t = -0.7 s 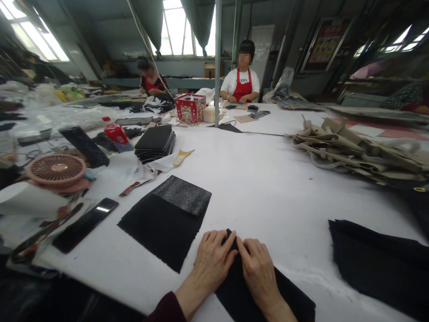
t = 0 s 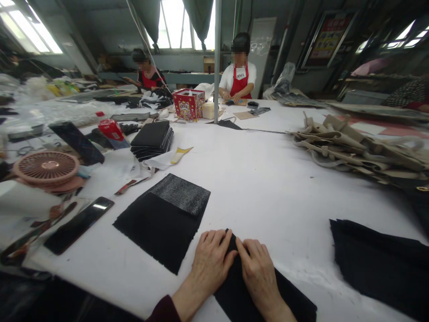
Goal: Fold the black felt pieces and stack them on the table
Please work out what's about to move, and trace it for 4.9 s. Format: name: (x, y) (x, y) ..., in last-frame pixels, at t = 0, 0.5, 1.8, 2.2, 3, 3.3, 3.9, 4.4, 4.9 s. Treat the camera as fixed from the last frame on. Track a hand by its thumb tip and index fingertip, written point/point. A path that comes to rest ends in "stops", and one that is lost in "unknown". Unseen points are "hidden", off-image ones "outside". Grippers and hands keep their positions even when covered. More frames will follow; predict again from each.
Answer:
black rectangular felt piece: (251, 286) (250, 290) (254, 291) (255, 296) (258, 298) (259, 300) (259, 301) (260, 301) (261, 296)
left hand: (234, 251)/(235, 232) (233, 252)/(239, 236) (235, 250)/(249, 239) (237, 256)/(251, 240) (249, 264)/(264, 252) (254, 270)/(271, 260) (264, 279)/(282, 271) (271, 286)/(291, 278) (272, 286)/(297, 283)
right hand: (242, 252)/(236, 238) (244, 251)/(236, 238) (262, 257)/(252, 244) (267, 263)/(257, 250) (282, 278)/(270, 264) (289, 285)/(276, 269) (299, 295)/(285, 278) (304, 301)/(294, 285) (315, 311)/(303, 294)

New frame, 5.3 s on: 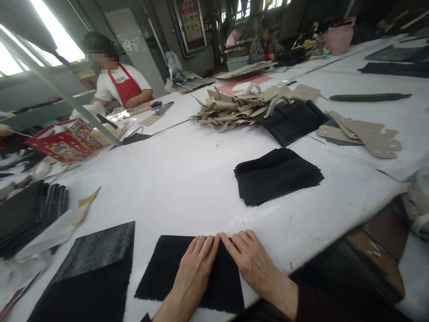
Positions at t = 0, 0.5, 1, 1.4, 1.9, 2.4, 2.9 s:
black rectangular felt piece: (193, 271) (194, 269) (193, 268) (192, 270) (192, 274) (198, 273) (259, 242)
left hand: (206, 255)/(220, 236) (206, 257)/(223, 237) (206, 256)/(224, 237) (205, 256)/(225, 238) (179, 260)/(198, 236) (179, 248)/(178, 249) (234, 232)/(236, 236)
right hand: (234, 249)/(221, 234) (235, 250)/(224, 235) (235, 250)/(224, 235) (242, 252)/(230, 239) (232, 253)/(223, 238) (223, 250)/(214, 237) (280, 221)/(266, 215)

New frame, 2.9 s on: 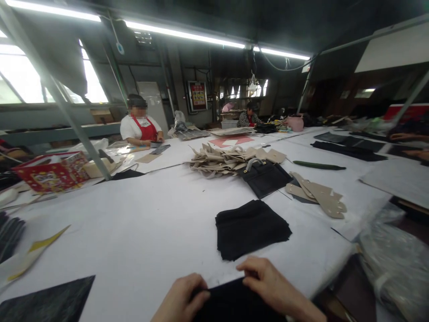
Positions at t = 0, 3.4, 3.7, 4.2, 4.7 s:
black rectangular felt piece: (228, 306) outside outside outside outside
left hand: (204, 291)/(206, 297) outside outside outside/(125, 306) outside/(127, 299)

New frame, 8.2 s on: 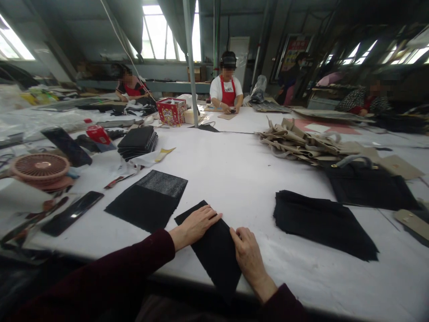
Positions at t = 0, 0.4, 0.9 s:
left hand: (210, 224)/(223, 216) (214, 227)/(228, 222) (220, 234)/(234, 229)
right hand: (237, 238)/(229, 229) (241, 244)/(233, 233) (243, 246)/(236, 237)

